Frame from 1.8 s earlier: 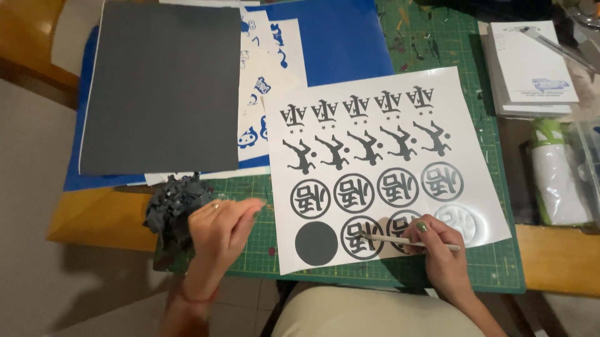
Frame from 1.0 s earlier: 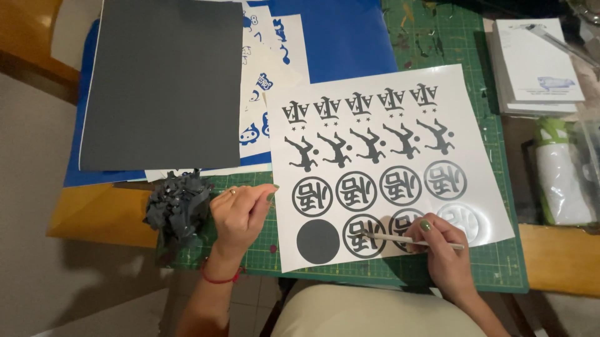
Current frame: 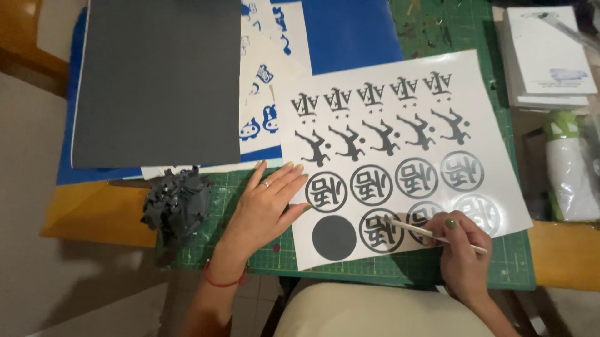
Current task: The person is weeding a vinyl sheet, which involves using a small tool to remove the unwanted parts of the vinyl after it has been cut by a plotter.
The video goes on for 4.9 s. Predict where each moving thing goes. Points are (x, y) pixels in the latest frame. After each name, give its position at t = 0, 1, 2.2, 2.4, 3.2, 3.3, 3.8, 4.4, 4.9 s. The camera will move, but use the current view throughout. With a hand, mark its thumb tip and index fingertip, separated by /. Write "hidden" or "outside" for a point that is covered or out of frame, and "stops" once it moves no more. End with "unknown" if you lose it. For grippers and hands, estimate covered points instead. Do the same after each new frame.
white sheet with dark vinyl decals: (396, 159) (368, 154) stops
white craft knife: (436, 236) (383, 235) stops
small dark vinyl cutout piece: (334, 237) (334, 237) (334, 237) (340, 227) (333, 230) (332, 230) (327, 229) (319, 226) (316, 227)
left hand: (306, 206)/(308, 178) (314, 242)/(311, 212) (324, 223)/(338, 221) (325, 221)/(340, 225) (316, 220)/(320, 224) (315, 220)/(319, 224) (307, 214)/(312, 222) (296, 213)/(302, 219) (289, 212)/(290, 219)
right hand: (447, 219)/(437, 240) (397, 220)/(398, 239) (396, 217)/(397, 238) (397, 217)/(398, 238) (401, 217)/(401, 236) stops

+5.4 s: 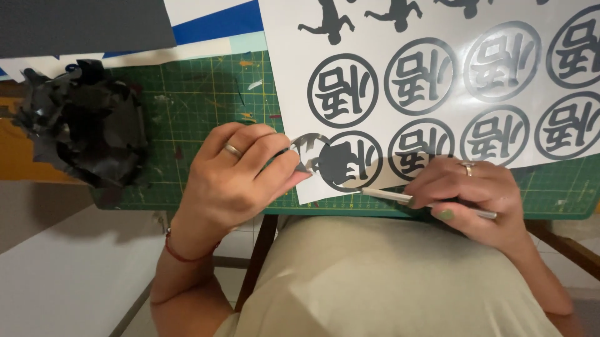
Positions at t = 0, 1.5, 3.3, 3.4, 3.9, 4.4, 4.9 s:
white craft knife: (422, 202) (412, 199) (415, 192) (416, 193) (424, 177) (419, 183) (418, 183)
small dark vinyl cutout piece: (323, 160) (303, 154) (34, 117) (42, 115) hidden hidden hidden
left hand: (314, 162)/(285, 161) (285, 140)/(283, 135) (42, 121)/(11, 147) (41, 134)/(32, 146) unknown
right hand: (432, 203)/(416, 207) (409, 207)/(399, 202) (414, 198)/(403, 198) (418, 198)/(407, 198) (435, 182)/(422, 182) (428, 189)/(413, 188) (425, 190)/(411, 189)

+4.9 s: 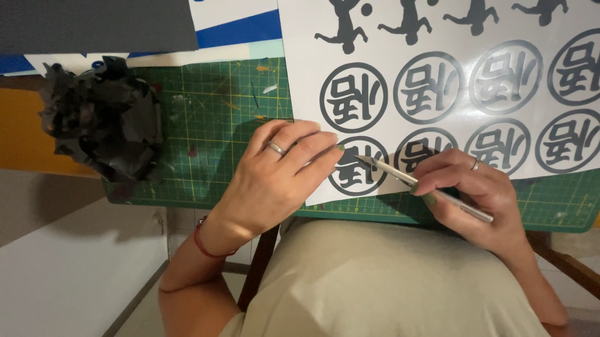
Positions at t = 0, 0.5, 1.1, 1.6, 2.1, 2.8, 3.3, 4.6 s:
white craft knife: (425, 187) (422, 186) (431, 198) (425, 199) (427, 199) (436, 196) (426, 192) (436, 192)
left hand: (330, 149)/(337, 151) (335, 149)/(351, 151) (337, 155)/(332, 161) (339, 154)/(342, 156) (350, 161)/(345, 153) (314, 148)/(312, 152) outside outside
right hand: (431, 194)/(418, 192) (430, 194)/(414, 193) (436, 201)/(421, 207) (432, 201)/(415, 208) (431, 201)/(413, 207) (441, 198)/(427, 203) (431, 195)/(419, 198) (442, 197)/(426, 201)

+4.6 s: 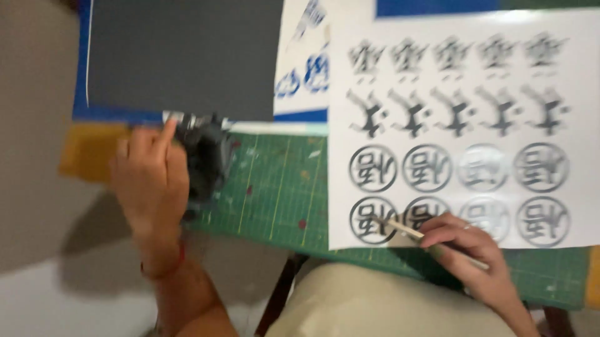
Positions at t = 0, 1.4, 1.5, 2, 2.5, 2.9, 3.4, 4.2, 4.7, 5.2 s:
white sheet with dark vinyl decals: (457, 131) (472, 140) (474, 142) (479, 140) (460, 136) (513, 77) outside outside outside outside
white craft knife: (431, 242) (482, 241) (500, 248) (521, 266) (526, 264) (523, 245) (512, 221) (515, 226) (511, 225) (507, 224)
left hand: (170, 144)/(172, 119) (374, 207)/(371, 208) (371, 203)/(374, 203) (423, 87)/(423, 68) (449, 40)/(448, 19) outside outside outside outside outside
right hand: (436, 246)/(424, 248) (502, 246)/(475, 245) (528, 251)/(488, 248) (587, 299)/(492, 260) (579, 289)/(497, 262) (589, 261)/(507, 246) (563, 225)/(493, 217) (561, 229)/(495, 224) (557, 229)/(491, 223) (553, 225)/(486, 222)

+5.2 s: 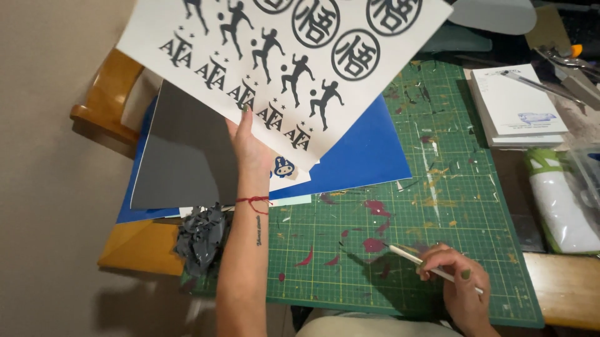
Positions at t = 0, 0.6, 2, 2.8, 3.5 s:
white sheet with dark vinyl decals: (289, 37) (361, 108) (318, 121) stops
white craft knife: (433, 268) (432, 267) (334, 162) (339, 157) (342, 156)
dark gray vinyl sheet: (192, 142) (192, 142) (192, 142) (198, 137) (158, 120)
left hand: (250, 107)/(234, 94) (309, 147)/(297, 131) (131, 160)/(114, 157) (159, 164)/(141, 161) (93, 119)/(93, 110)
right hand: (461, 263)/(422, 270) (462, 264)/(426, 266) (329, 191)/(326, 168) (338, 187)/(329, 169) (341, 182)/(336, 166)

